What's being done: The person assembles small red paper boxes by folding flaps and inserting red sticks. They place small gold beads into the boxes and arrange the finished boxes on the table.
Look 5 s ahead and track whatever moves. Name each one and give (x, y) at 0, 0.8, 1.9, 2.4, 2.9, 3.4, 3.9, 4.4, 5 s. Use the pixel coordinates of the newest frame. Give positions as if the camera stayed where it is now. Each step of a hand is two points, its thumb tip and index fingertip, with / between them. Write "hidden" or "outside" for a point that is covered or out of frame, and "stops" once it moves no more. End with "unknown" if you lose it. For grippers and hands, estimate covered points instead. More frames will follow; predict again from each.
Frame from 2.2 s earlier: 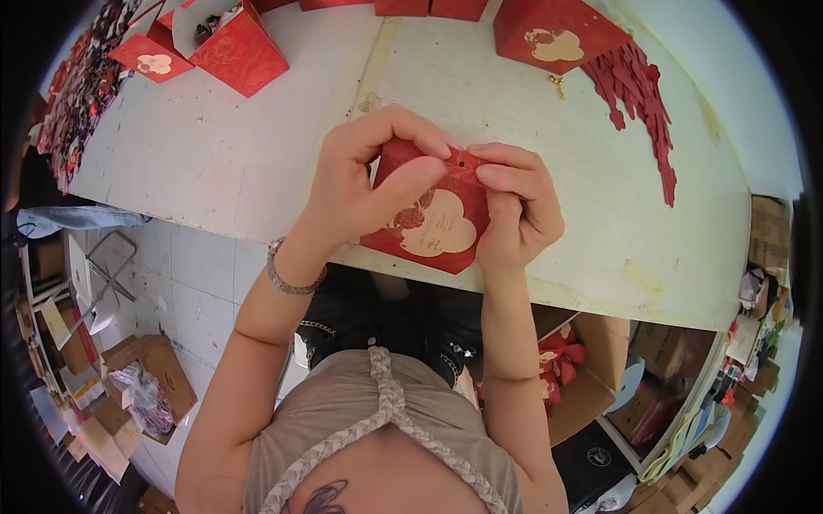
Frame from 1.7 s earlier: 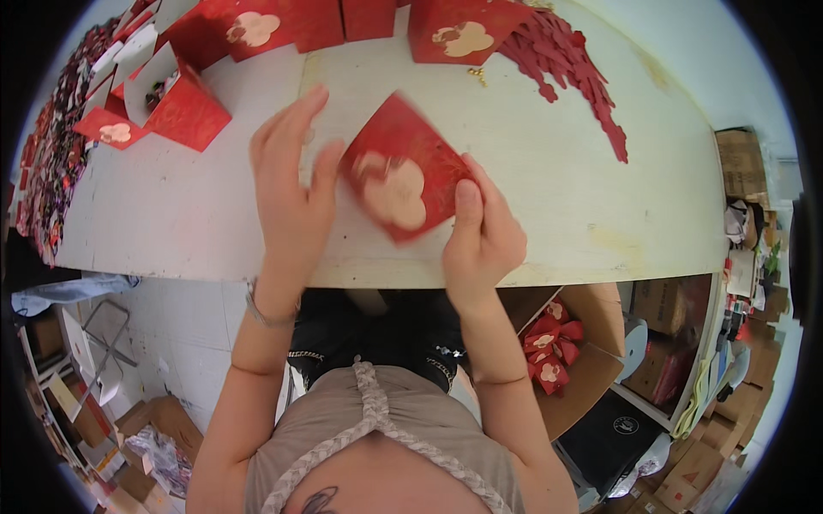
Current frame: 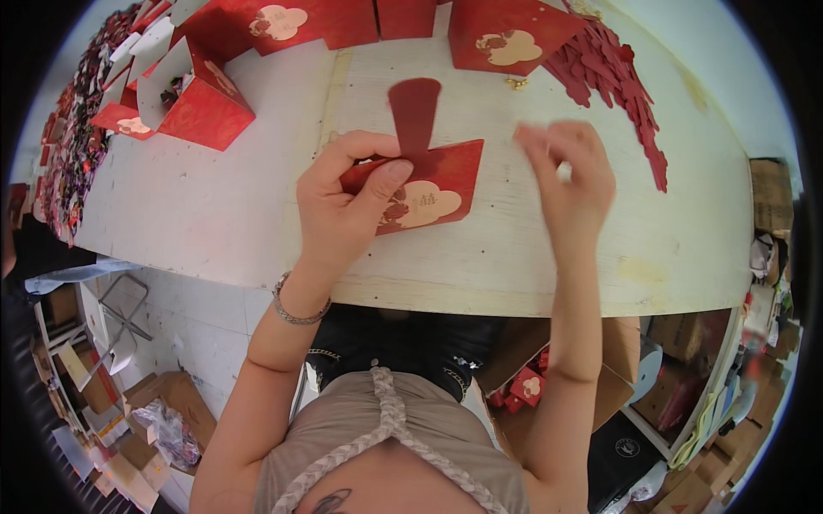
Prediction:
red paper gift box: (418, 189) (413, 199) (424, 171) (421, 169) (420, 170) (416, 177) (420, 184) (410, 181) (422, 194)
dark red handle strip: (414, 126) (450, 158) (378, 187) (378, 200) (376, 194) (384, 233) (385, 223) (383, 227) (390, 213)
left hand: (402, 163)/(398, 149) (409, 193)/(413, 175) (404, 154)/(392, 165) (388, 165)/(382, 163) (368, 166)/(372, 156) (381, 223)/(396, 194) (378, 239)/(407, 198) (383, 220)/(400, 194) (378, 215)/(393, 194)
right hand: (517, 146)/(518, 133) (431, 199)/(441, 180) (409, 223)/(428, 204) (421, 228)/(430, 209) (415, 227)/(429, 205) (412, 225)/(431, 198) (422, 234)/(425, 211) (411, 227)/(425, 205) (413, 233)/(436, 218)

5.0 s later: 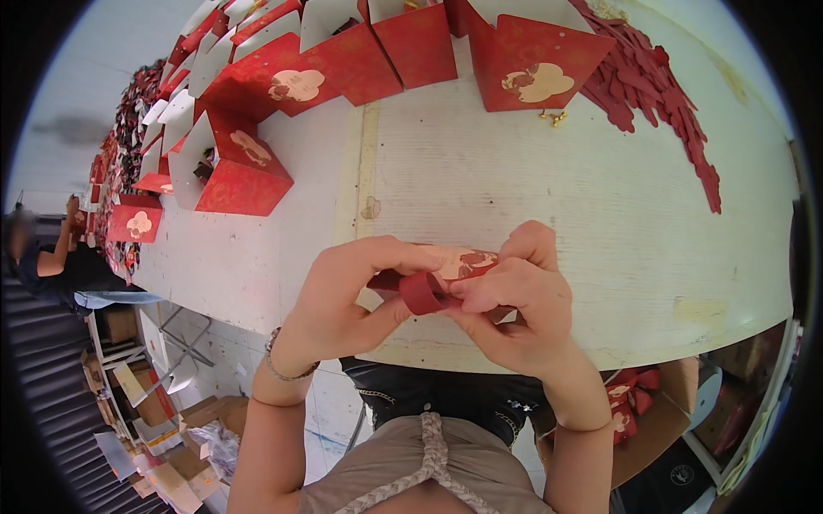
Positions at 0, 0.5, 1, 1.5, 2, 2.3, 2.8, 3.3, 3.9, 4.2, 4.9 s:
red paper gift box: (453, 270) (443, 295) (460, 311) hidden hidden hidden hidden hidden hidden hidden hidden
red paper gift box: (235, 167) (235, 167) (235, 167) (308, 191) (431, 287) (410, 308) (436, 297) (442, 293) (426, 310) (425, 329) (424, 318)
dark red handle strip: (422, 293) (448, 285) (487, 269) hidden hidden hidden hidden hidden hidden hidden hidden
left hand: (412, 292)/(423, 273) (429, 282)/(403, 214) (442, 292)/(440, 268) (275, 249)/(269, 242) (397, 365)/(387, 319) (377, 389)/(310, 307) (378, 276)/(376, 285) (393, 253)/(393, 239) (394, 255)/(406, 252) (379, 279)/(386, 299) (384, 280)/(392, 285)
right hand: (447, 308)/(464, 301) (447, 288)/(439, 271) (462, 293)/(486, 294) (575, 399)/(597, 340) (454, 351)/(497, 303) (446, 374)/(485, 310) (451, 289)/(471, 290) (466, 257)/(470, 251) (465, 267)/(452, 258) (460, 277)/(444, 274) (461, 294)/(440, 277)

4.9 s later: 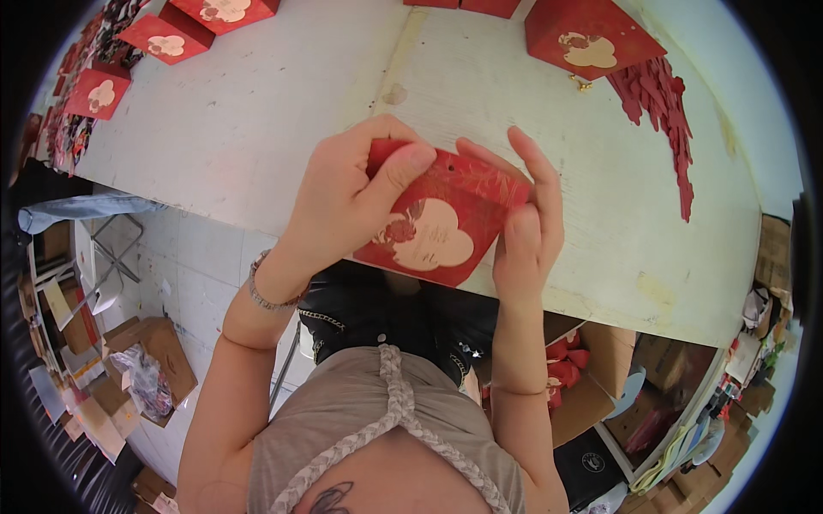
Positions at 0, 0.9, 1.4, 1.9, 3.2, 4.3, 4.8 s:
red paper gift box: (435, 216) (499, 142) (506, 141) (502, 149) (480, 145) (501, 140) (496, 140)
dark red handle strip: hidden hidden (689, 123) (472, 77) (517, 96) (499, 245) (452, 89)
left hand: (426, 152)/(422, 166) (475, 128)/(472, 103) (476, 107)/(477, 98) (476, 110)/(475, 96) (470, 127)/(483, 106) (471, 177)/(474, 159) (468, 185)/(462, 121)
right hand: (502, 188)/(486, 165) (546, 160)/(546, 138) (658, 140)/(654, 139) (545, 109)/(556, 99) (485, 161)/(504, 141) (484, 198)/(494, 182) (482, 197)/(485, 174)

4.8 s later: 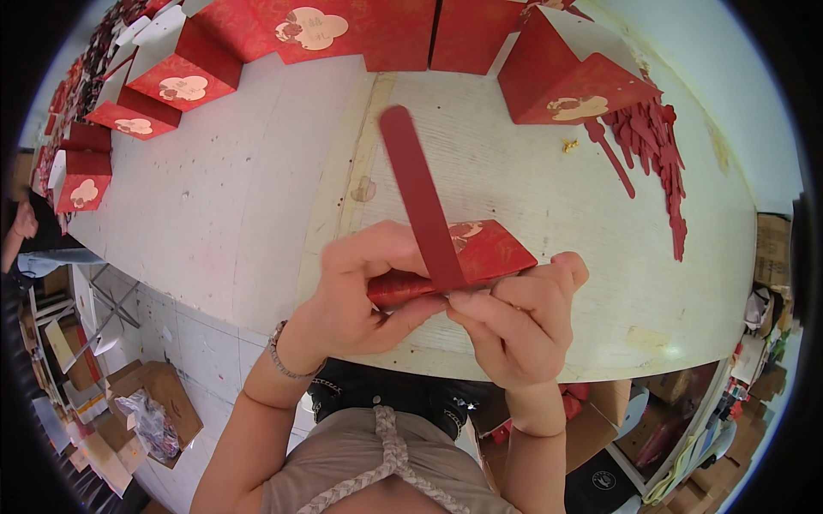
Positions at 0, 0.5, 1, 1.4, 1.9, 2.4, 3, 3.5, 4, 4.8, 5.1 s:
red paper gift box: (469, 260) (440, 276) (416, 273) (418, 270) (450, 259) (447, 262) (446, 267) (439, 287) (432, 296) (569, 447) hidden
red paper gift box: (570, 75) (570, 75) (570, 75) (570, 75) (570, 75) (570, 75) (570, 75) (570, 75) (570, 75) (581, 79) (523, 61)
dark red handle strip: (422, 199) (419, 226) (453, 205) (424, 202) (402, 270) (397, 320) (397, 313) (397, 284) (422, 269) (611, 423) hidden
left hand: (442, 304)/(430, 253) (408, 266)/(406, 242) (410, 196)/(447, 179) (391, 191)/(441, 196) (413, 235)/(410, 232) (392, 291)/(414, 289) (395, 300)/(425, 287) (394, 295)/(413, 272) (412, 281)/(429, 261) (615, 154)/(638, 63) (586, 169)/(646, 122)
right hand: (457, 310)/(456, 301) (448, 281)/(473, 267) (424, 296)/(459, 283) (425, 297)/(462, 283) (422, 304)/(462, 289) (429, 307)/(462, 288) (432, 313)/(461, 295) (420, 308)/(456, 298) (429, 292)/(447, 276) (591, 431)/(607, 416) (558, 377)/(615, 326)

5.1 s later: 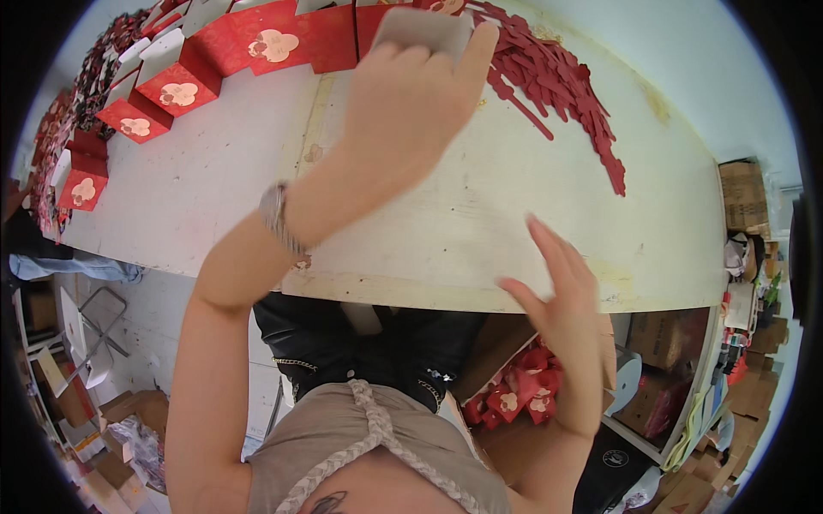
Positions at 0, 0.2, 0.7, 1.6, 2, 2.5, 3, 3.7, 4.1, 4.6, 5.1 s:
red paper gift box: (422, 45) (408, 88) (379, 199) (391, 216) (397, 201) (398, 205) (390, 208) (377, 233) (370, 251) (372, 259) (393, 166)
left hand: (462, 95)/(487, 43) (409, 184)/(379, 93) (364, 230)/(322, 108) (360, 176)/(350, 184) (338, 175)/(340, 162) (340, 169)/(350, 171) (354, 162)/(350, 152) (355, 167)/(367, 154) (349, 182)/(359, 179) (360, 180)/(365, 177) (360, 158)/(357, 130)
right hand: (501, 289)/(538, 226) (369, 249)/(437, 157) (361, 246)/(401, 194) (413, 188)/(422, 193) (429, 197)/(434, 195) (443, 200)/(439, 204) (406, 182)/(439, 160) (410, 177)/(409, 170) (406, 187)/(397, 180) (416, 206)/(400, 201) (417, 188)/(421, 167)

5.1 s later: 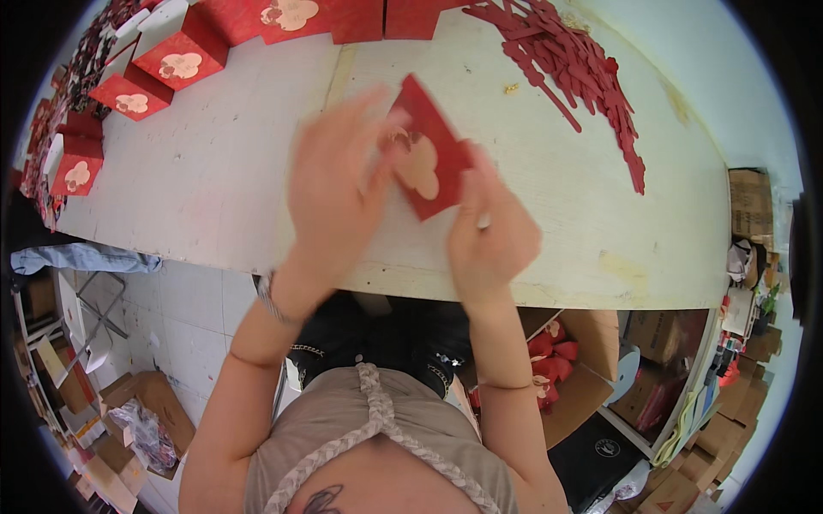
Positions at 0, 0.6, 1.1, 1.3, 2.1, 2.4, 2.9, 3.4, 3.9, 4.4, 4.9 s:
red paper gift box: (424, 149) (403, 161) (413, 189) (407, 189) (419, 188) (410, 193) (400, 198) (411, 188) (415, 191) (415, 200) (408, 183)
dark red handle strip: (557, 103) (554, 117) (447, 69) (438, 78) (395, 98) (403, 156) (443, 216) (433, 243) (444, 233) (452, 140) (380, 188)
left hand: (394, 140)/(392, 108) (383, 102)/(386, 99) (401, 126)/(409, 121) (405, 125)/(406, 116) (398, 147)/(392, 141) (391, 155)/(393, 149) (399, 169)/(401, 156) (401, 183)/(403, 171) (407, 191)/(403, 175) (389, 165)/(407, 145) (345, 160)/(355, 166)
right hand: (455, 177)/(461, 154) (549, 106)/(557, 103) (469, 115)/(463, 97) (458, 137)/(455, 119) (513, 114)/(512, 112) (432, 211)/(425, 184) (423, 211)/(415, 182) (433, 204)/(432, 185) (425, 203)/(432, 186) (421, 197)/(435, 185) (397, 224)/(417, 209)

